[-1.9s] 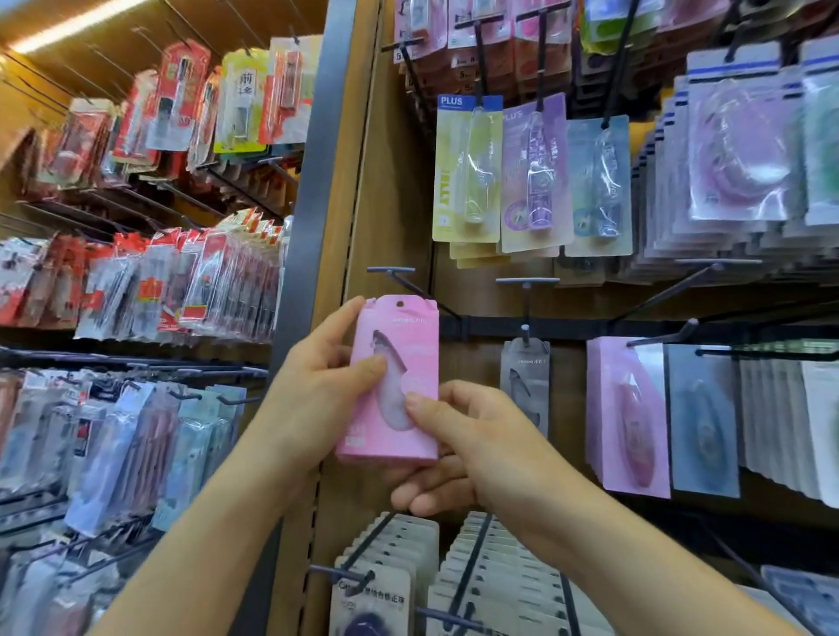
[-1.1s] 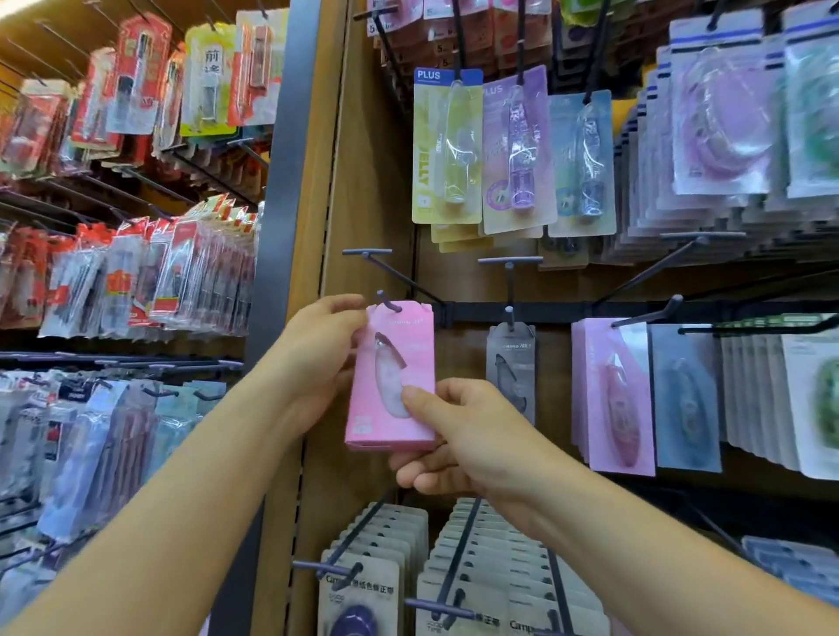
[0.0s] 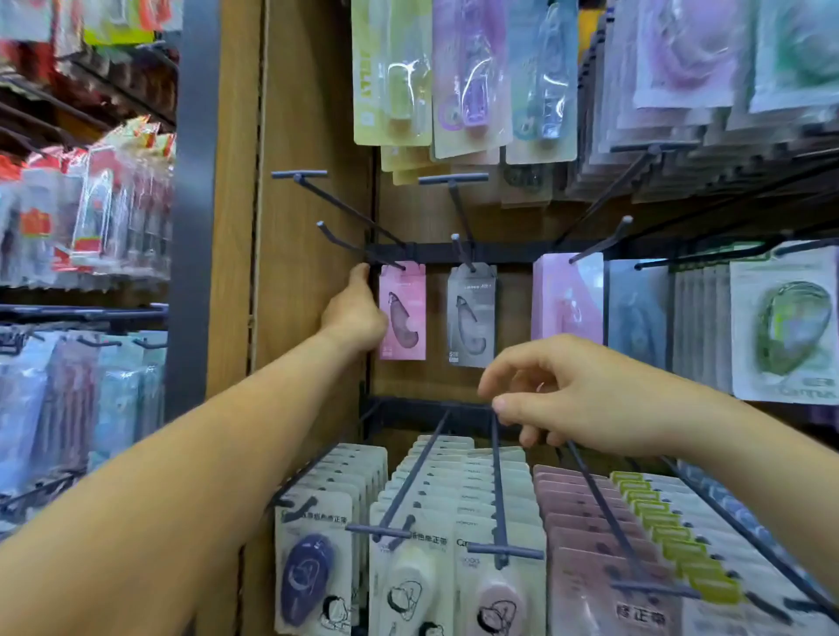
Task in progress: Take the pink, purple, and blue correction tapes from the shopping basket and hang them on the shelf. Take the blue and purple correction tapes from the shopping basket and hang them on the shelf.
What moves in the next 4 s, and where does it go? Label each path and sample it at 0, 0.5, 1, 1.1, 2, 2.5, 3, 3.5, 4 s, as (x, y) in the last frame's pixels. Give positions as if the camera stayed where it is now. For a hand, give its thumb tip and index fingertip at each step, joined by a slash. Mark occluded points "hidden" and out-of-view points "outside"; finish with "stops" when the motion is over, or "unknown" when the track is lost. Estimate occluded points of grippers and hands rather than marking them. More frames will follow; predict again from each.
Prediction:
left hand: (380, 308)/(370, 263) outside unknown
right hand: (485, 397)/(472, 399) outside unknown

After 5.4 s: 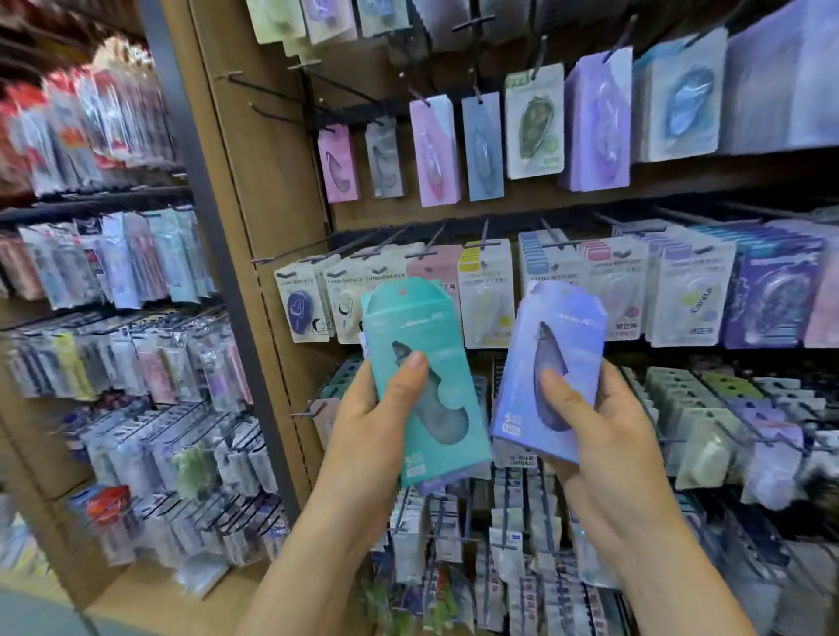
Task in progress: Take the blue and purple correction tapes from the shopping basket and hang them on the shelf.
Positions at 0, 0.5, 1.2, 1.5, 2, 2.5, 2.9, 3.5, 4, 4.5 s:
purple boxed correction tape: hidden (380, 273) (281, 129) (246, 119) (220, 117) (196, 121) (204, 123) (251, 140) (258, 128) (258, 128)
teal boxed correction tape: (426, 383) (403, 266) (272, 185) (308, 207) (285, 207) (258, 204) (254, 203) (241, 183) (276, 188) (258, 163)
purple boxed correction tape: (551, 371) (458, 289) (396, 189) (367, 176) (326, 182) (299, 178) (310, 175) (328, 190) (360, 186) (317, 166)
left hand: (420, 360)/(437, 343) (382, 237)/(419, 239) (265, 159)/(241, 105) (318, 167)/(337, 185) (278, 158)/(306, 178) (244, 152)/(270, 165) (249, 166)/(261, 178) (249, 175)/(235, 130) (285, 176)/(265, 128) (259, 165)/(255, 124)
right hand: (545, 375)/(553, 328) (446, 275)/(418, 292) (376, 186)/(368, 188) (350, 172)/(346, 170) (304, 154)/(313, 180) (273, 139)/(289, 174) (275, 131)/(307, 166) (307, 158)/(326, 174) (345, 180)/(348, 185) (316, 176)/(302, 140)

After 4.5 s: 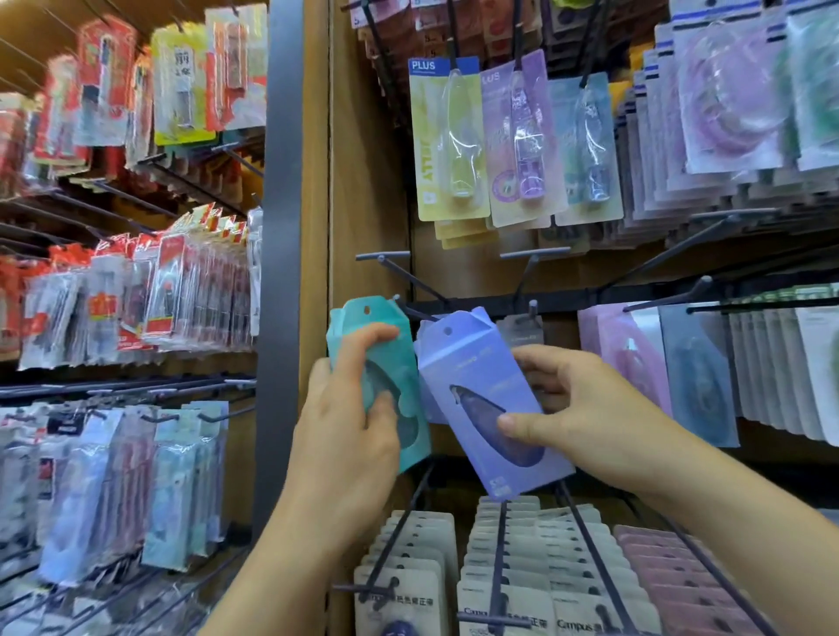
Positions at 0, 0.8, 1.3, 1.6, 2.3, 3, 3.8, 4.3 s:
teal boxed correction tape: (383, 384) (404, 375) (399, 389) (407, 381) (411, 381) (424, 378) (450, 369) (458, 352)
purple boxed correction tape: (493, 401) (502, 451) (470, 498) (475, 496) (468, 497) (493, 466) (532, 433) (419, 388)
left hand: (387, 389)/(406, 330) (393, 375)/(400, 291) (403, 349)/(396, 286) (396, 335)/(396, 273) (410, 277)/(411, 291) (453, 392)/(409, 342) (440, 336)/(452, 361) (394, 285)/(405, 301)
right hand: (488, 418)/(471, 356) (459, 420)/(440, 434) (409, 419)/(398, 458) (421, 411)/(432, 461) (423, 417)/(410, 454) (455, 464)/(441, 462) (524, 439)/(521, 403) (437, 408)/(426, 402)

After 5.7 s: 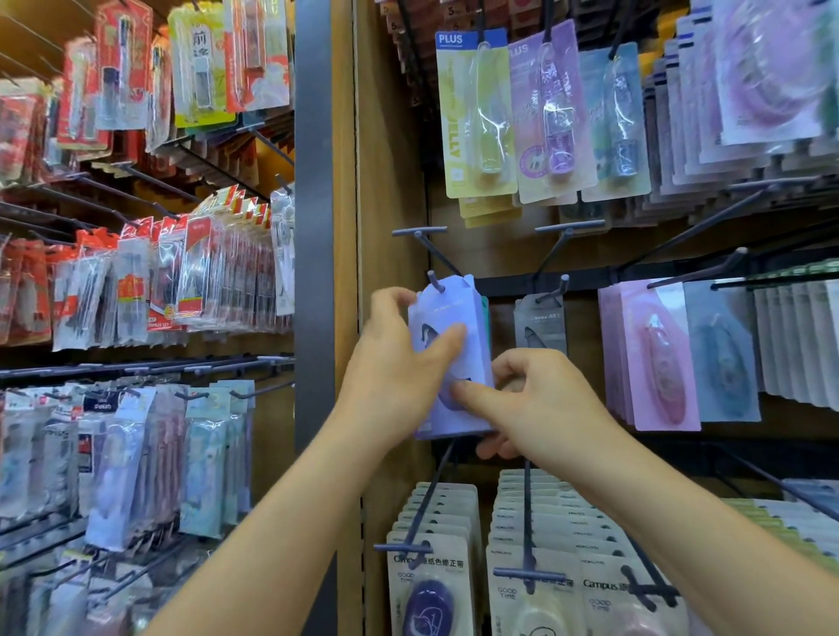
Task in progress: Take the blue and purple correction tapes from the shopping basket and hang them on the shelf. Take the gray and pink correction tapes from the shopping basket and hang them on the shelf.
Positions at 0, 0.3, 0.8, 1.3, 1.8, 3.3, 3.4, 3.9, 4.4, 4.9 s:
purple boxed correction tape: (451, 357) (455, 355) (472, 346) (464, 346) stops
left hand: (458, 317)/(423, 298) (483, 343)/(429, 312) (490, 345)/(448, 305) (463, 378)/(467, 366) unknown
right hand: (448, 381)/(467, 391) (455, 425)/(467, 392) (560, 437)/(552, 429) (604, 479)/(580, 465) unknown

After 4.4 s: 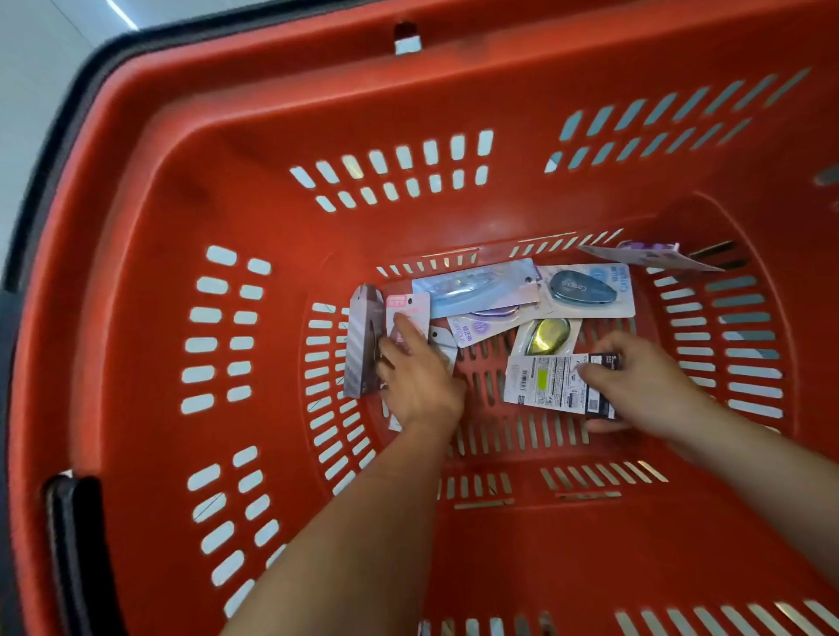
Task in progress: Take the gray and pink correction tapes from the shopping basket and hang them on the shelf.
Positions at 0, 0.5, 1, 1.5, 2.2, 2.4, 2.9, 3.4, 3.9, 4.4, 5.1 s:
gray boxed correction tape: (362, 341) (362, 341) (377, 323) (464, 314) hidden hidden hidden hidden hidden hidden hidden
round pink correction tape on white card: (406, 334) (532, 322) (548, 350) (678, 379) hidden hidden hidden hidden hidden hidden hidden
long pink correction tape blister pack: (561, 384) (528, 367) (489, 347) (565, 360) hidden hidden hidden hidden hidden hidden hidden
gray boxed correction tape: (439, 357) (473, 333) (522, 415) (628, 500) hidden hidden hidden hidden hidden hidden hidden
left hand: (456, 378)/(397, 316) (519, 377)/(492, 319) (402, 362)/(366, 320) (481, 369)/(462, 303) unknown
right hand: (577, 368)/(583, 363) (494, 342)/(480, 362) (527, 358)/(536, 337) (628, 376)/(627, 301) unknown

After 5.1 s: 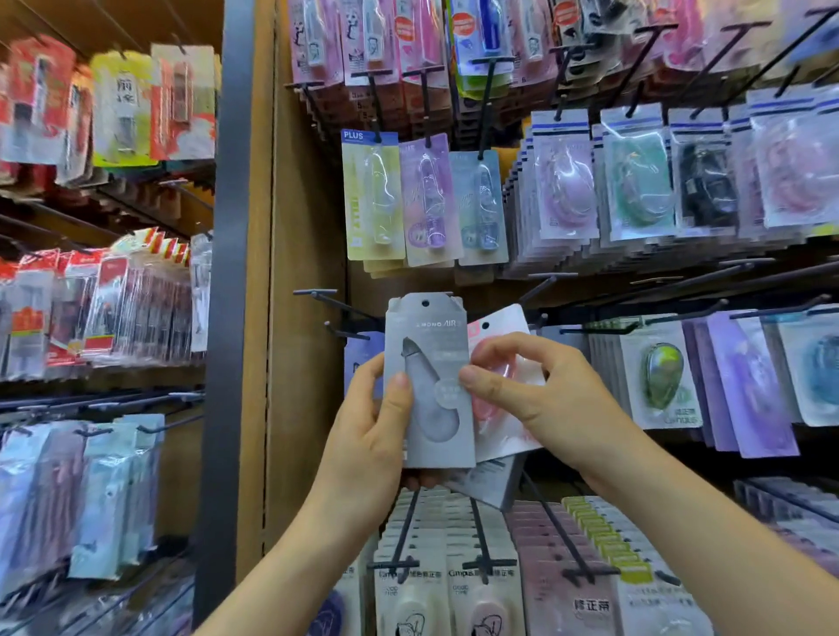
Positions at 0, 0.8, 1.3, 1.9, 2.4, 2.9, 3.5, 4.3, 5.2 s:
gray boxed correction tape: (430, 382) (411, 402) (413, 405) (424, 393) (439, 381) (459, 387) stops
round pink correction tape on white card: (502, 384) (479, 423) (482, 422) (519, 408) (575, 412) (595, 410) (589, 428) (583, 483) (613, 421)
long pink correction tape blister pack: hidden hidden hidden (471, 426) (503, 412) (522, 407) (507, 397) (532, 491) (572, 473)
gray boxed correction tape: (490, 477) (471, 493) (478, 485) (514, 472) (566, 482) (564, 476) (549, 513) (577, 595) (537, 547)
left hand: (407, 373)/(421, 358) (435, 333)/(437, 339) (425, 328)/(435, 336) (416, 381)/(410, 378) (423, 375)/(413, 371) (485, 385)/(480, 408) (526, 412)/(497, 378) (498, 518)/(527, 544) (549, 359)/(556, 364)
right hand: (463, 373)/(473, 375) (438, 398)/(436, 399) (435, 386)/(441, 398) (497, 409)/(493, 400) (552, 413)/(587, 331) (572, 401)/(588, 369) (573, 424)/(593, 383) (554, 443)/(542, 456) (557, 476)/(550, 425)

